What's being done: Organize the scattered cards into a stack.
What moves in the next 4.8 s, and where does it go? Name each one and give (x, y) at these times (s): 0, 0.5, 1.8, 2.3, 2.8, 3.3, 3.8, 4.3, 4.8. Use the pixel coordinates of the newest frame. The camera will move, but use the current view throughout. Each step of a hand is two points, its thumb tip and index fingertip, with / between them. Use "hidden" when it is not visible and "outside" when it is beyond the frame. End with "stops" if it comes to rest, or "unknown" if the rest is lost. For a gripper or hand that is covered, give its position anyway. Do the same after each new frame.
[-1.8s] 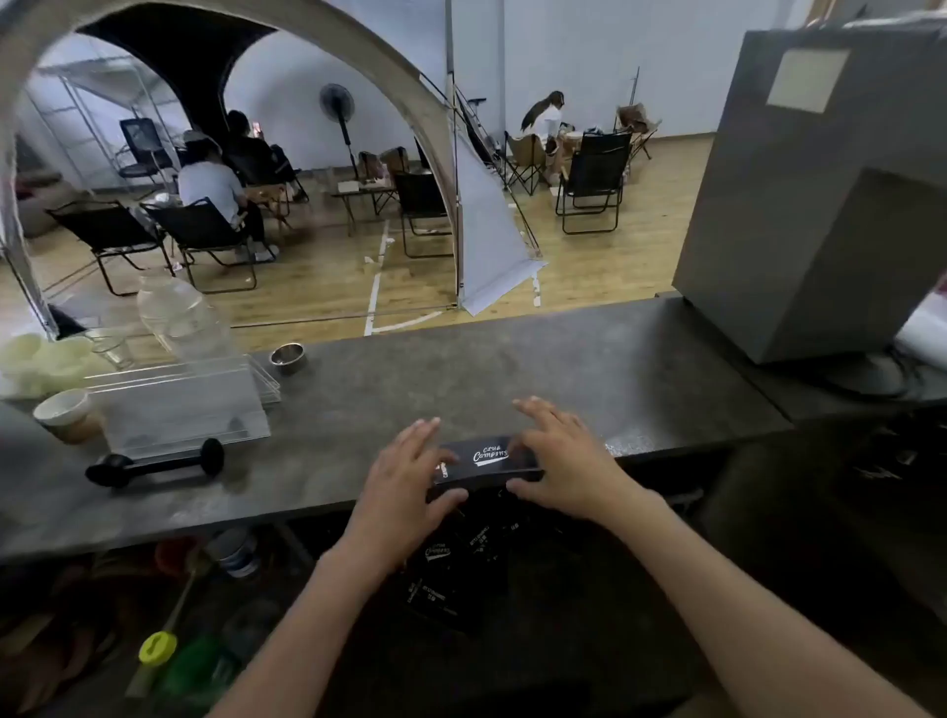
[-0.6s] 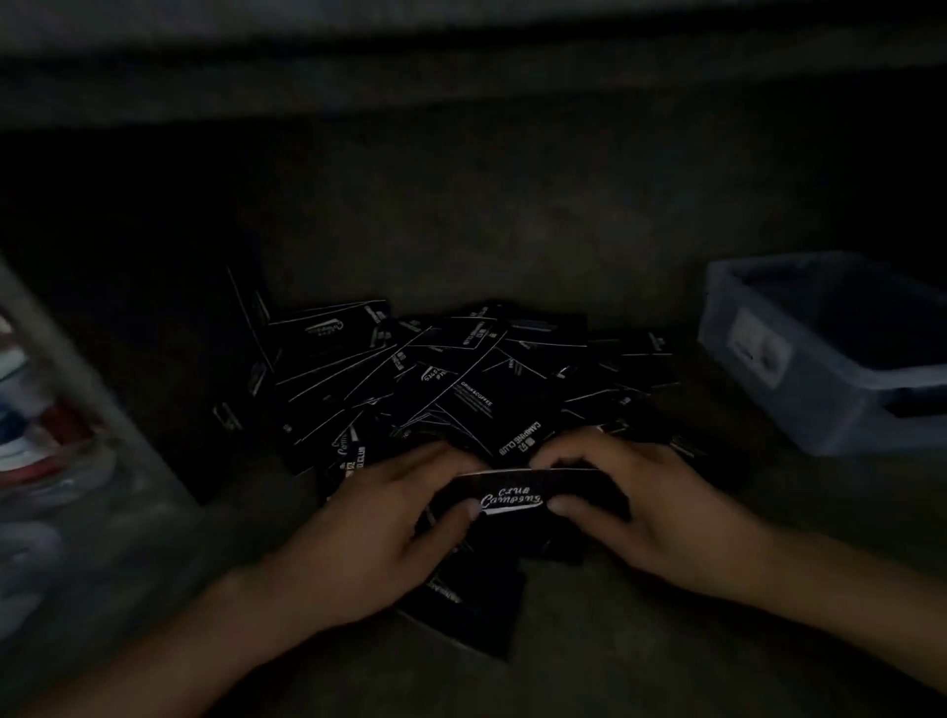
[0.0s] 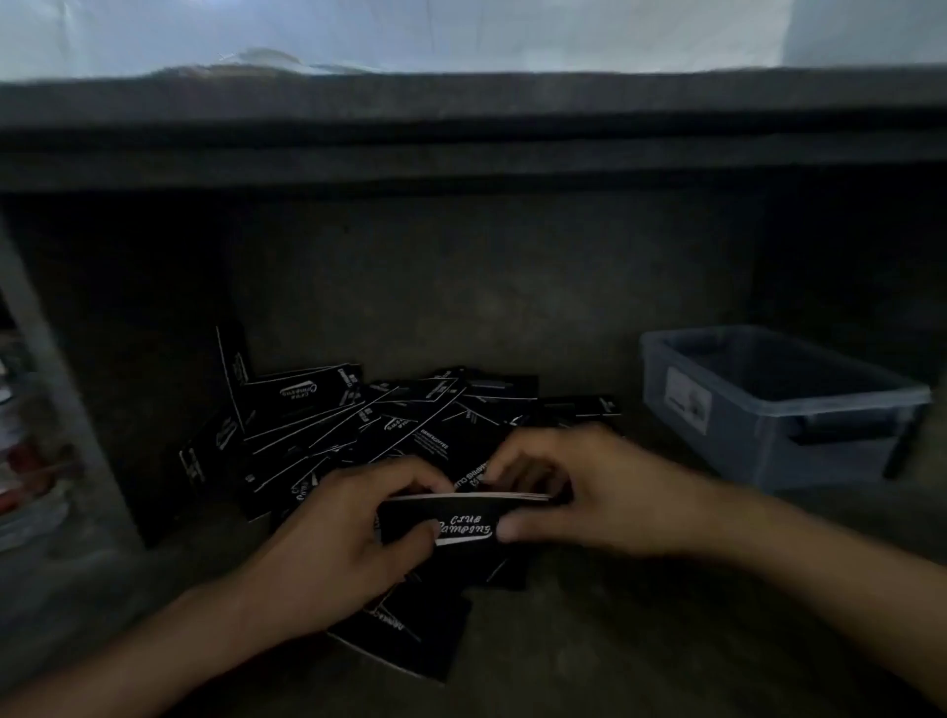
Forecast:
stack of black cards: (462, 527) (466, 511) (428, 535) (435, 536) (439, 541) (433, 527) (404, 525) stops
black card with white logo: hidden hidden hidden hidden (519, 433) (466, 433) hidden hidden hidden
left hand: (438, 526)/(458, 507) (440, 506)/(447, 498) (399, 556)/(424, 519) (405, 548)/(412, 543) (425, 548)/(426, 537) (415, 539)/(399, 527) (368, 527)/(396, 518) (371, 539)/(383, 521) (368, 540)/(387, 446)
right hand: (499, 528)/(488, 483) (615, 499)/(608, 461) (463, 430)/(454, 413) (533, 475)/(506, 427) (537, 441)/(522, 429) (492, 426)/(478, 374) (464, 415)/(485, 424) (447, 467)/(474, 440) (461, 399)/(449, 439)

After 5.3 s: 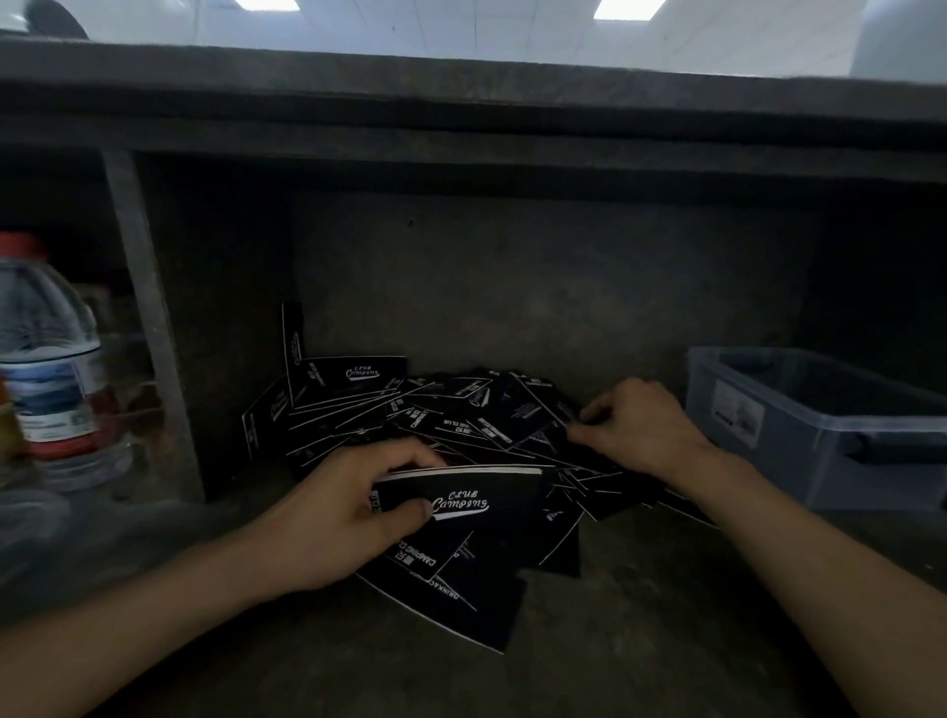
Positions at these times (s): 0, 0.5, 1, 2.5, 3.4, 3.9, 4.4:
left hand: (433, 505)/(455, 486) (437, 523)/(437, 397) (419, 506)/(449, 469) (427, 521)/(440, 436) (431, 515)/(429, 403) (428, 508)/(433, 490) (426, 508)/(433, 492)
right hand: (565, 426)/(578, 427) (527, 448)/(508, 447) (531, 403)/(515, 386) (532, 458)/(524, 462) (522, 442)/(515, 435) (491, 416)/(464, 384) (526, 439)/(529, 405)

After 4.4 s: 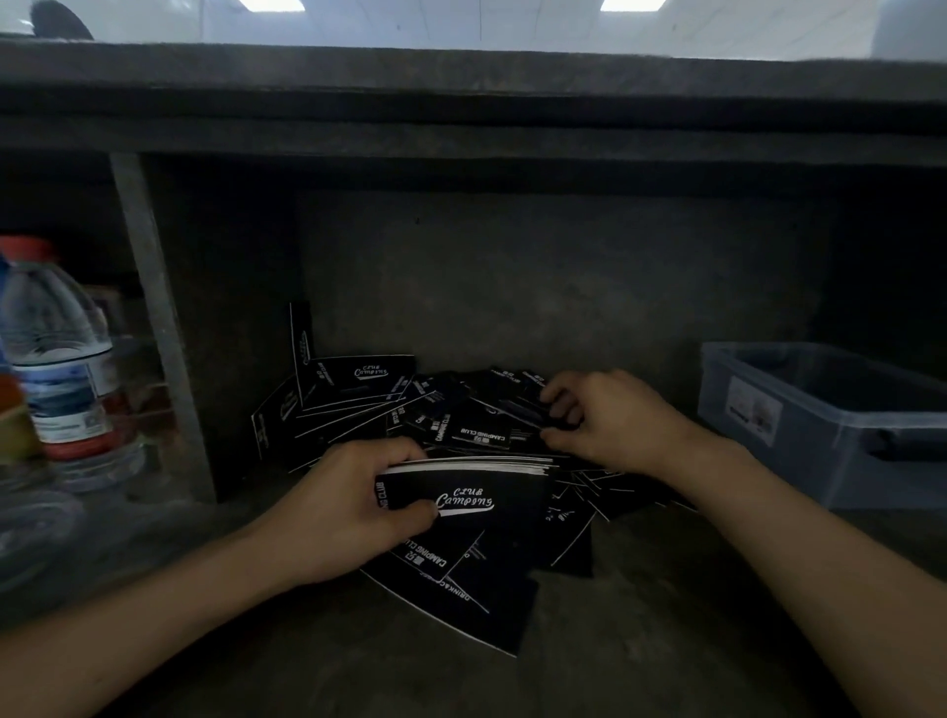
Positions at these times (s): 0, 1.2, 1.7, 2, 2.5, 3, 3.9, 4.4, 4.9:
black card with white logo: (525, 413) (501, 435) hidden hidden hidden hidden hidden hidden hidden
black card with white logo: hidden hidden (511, 429) (543, 436) (570, 437) (555, 467) hidden hidden hidden
black card with white logo: hidden hidden hidden hidden hidden hidden (559, 404) (568, 349) hidden
left hand: (436, 507)/(443, 492) (440, 505)/(448, 431) (437, 511)/(455, 474) (440, 509)/(458, 482) (440, 515)/(456, 454) (436, 513)/(452, 415) (443, 516)/(456, 487) (444, 516)/(457, 485) (442, 523)/(458, 441)
right hand: (536, 437)/(539, 403) (551, 441)/(532, 425) (537, 430)/(512, 415) (541, 458)/(550, 433) (585, 402)/(580, 380) (564, 422)/(563, 431) (588, 376)/(595, 358) (597, 315)/(605, 300) (552, 376)/(547, 386)

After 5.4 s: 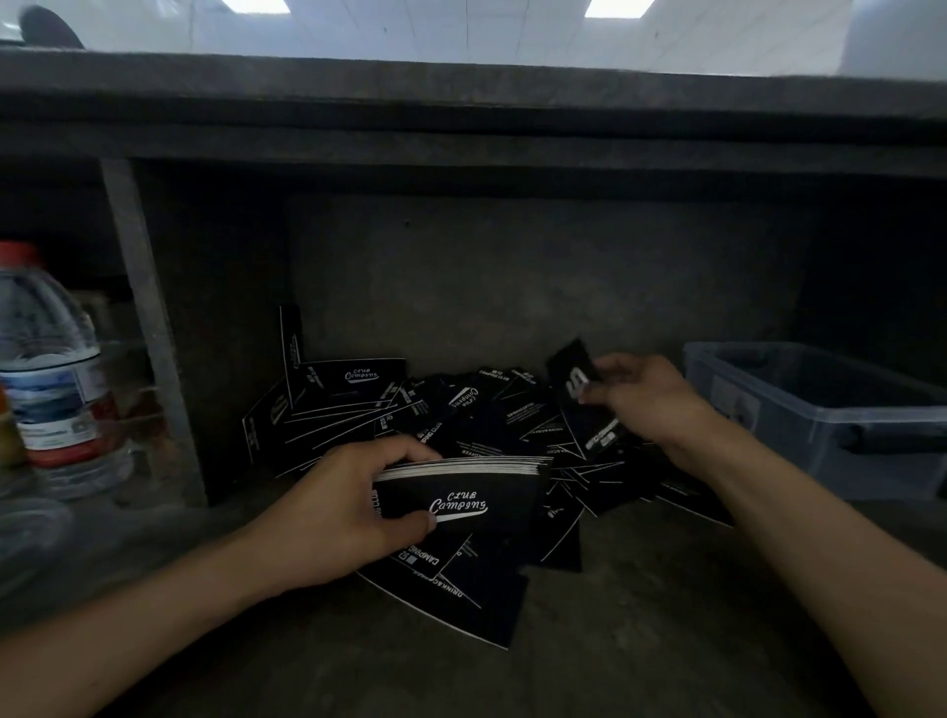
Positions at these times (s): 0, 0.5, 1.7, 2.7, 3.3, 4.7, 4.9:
black card with white logo: (583, 397) (528, 395) hidden hidden hidden hidden hidden
black card with white logo: hidden hidden hidden (530, 432) (533, 373) hidden hidden
black card with white logo: hidden hidden hidden hidden hidden (532, 380) (548, 365)
left hand: (437, 519)/(452, 474) (435, 526)/(444, 434) (436, 520)/(452, 493) (446, 515)/(452, 473) (445, 522)/(445, 427) (446, 515)/(458, 482) (446, 515)/(458, 482)
right hand: (572, 397)/(579, 375) (554, 368)/(554, 349) (541, 451)/(533, 431) (552, 453)/(527, 416) (557, 358)/(556, 293) (578, 365)/(579, 356) (603, 349)/(588, 349)

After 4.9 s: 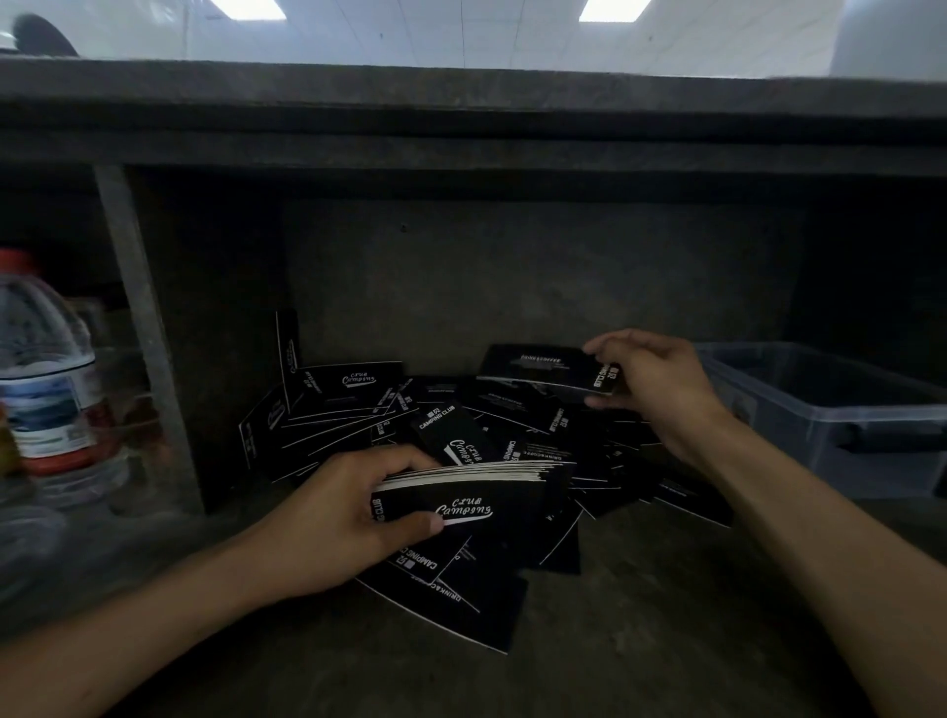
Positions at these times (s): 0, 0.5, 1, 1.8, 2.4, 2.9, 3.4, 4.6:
black card with white logo: (545, 367) (565, 322) hidden hidden hidden hidden hidden hidden
black card with white logo: hidden hidden hidden hidden hidden (525, 435) (538, 386) hidden
left hand: (444, 519)/(455, 486) (444, 522)/(455, 484) (441, 526)/(444, 430) (431, 524)/(444, 486) (433, 528)/(446, 473) (434, 523)/(438, 485) (434, 524)/(438, 486) (437, 523)/(445, 472)
right hand: (600, 351)/(584, 351) (606, 304)/(602, 293) (525, 383)/(514, 412) (518, 473)/(527, 434) (517, 431)/(513, 412) (538, 417)/(536, 411) (553, 383)/(546, 329) (559, 423)/(563, 399)

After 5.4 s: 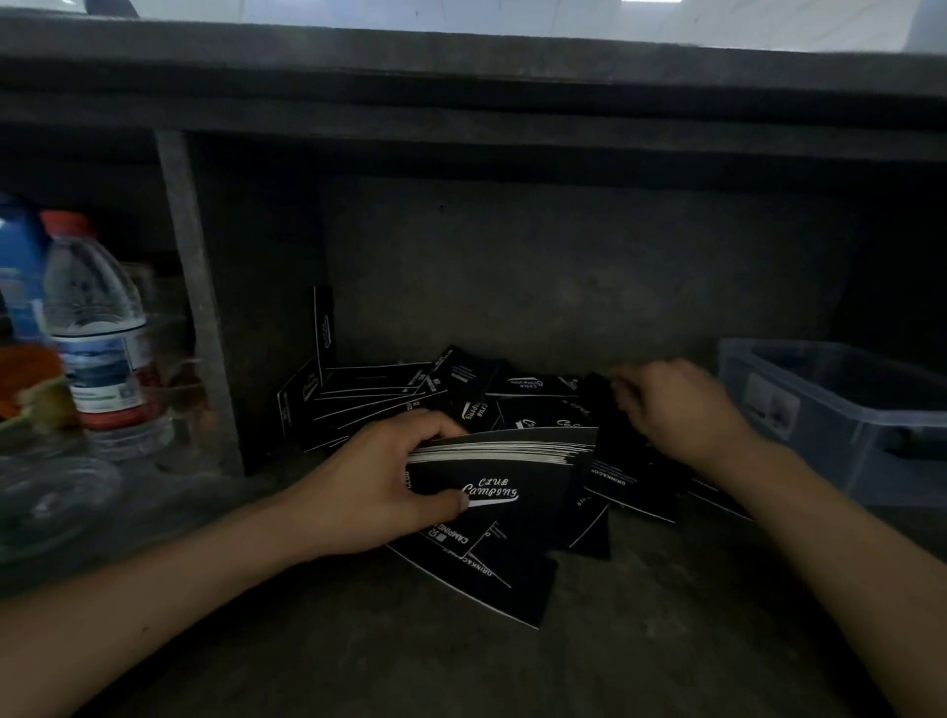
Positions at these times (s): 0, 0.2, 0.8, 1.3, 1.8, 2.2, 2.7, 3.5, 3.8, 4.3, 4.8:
black card with white logo: (610, 407) (639, 348) hidden hidden hidden hidden hidden hidden hidden hidden hidden
black card with white logo: (530, 383) (530, 383) (530, 383) (559, 408) (587, 362) (527, 424) hidden hidden hidden hidden hidden
black card with white logo: hidden hidden hidden hidden hidden hidden hidden hidden hidden (573, 414) (539, 418)
left hand: (470, 499)/(478, 457) (472, 502)/(476, 462) (473, 504)/(487, 450) (474, 504)/(491, 461) (478, 507)/(488, 457) (472, 508)/(480, 394) (475, 509)/(501, 438) (475, 509)/(492, 431) (476, 507)/(491, 441) (475, 506)/(492, 440) (476, 510)/(478, 406)
right hand: (616, 383)/(601, 367) (664, 317)/(673, 240) (596, 387)/(559, 366) (556, 430)/(566, 405) (592, 367)/(608, 289) (553, 421)/(547, 419) (596, 502)/(582, 454) (581, 381)/(589, 384) (613, 418)/(625, 395) (582, 387)/(590, 390) (580, 410)/(563, 400)

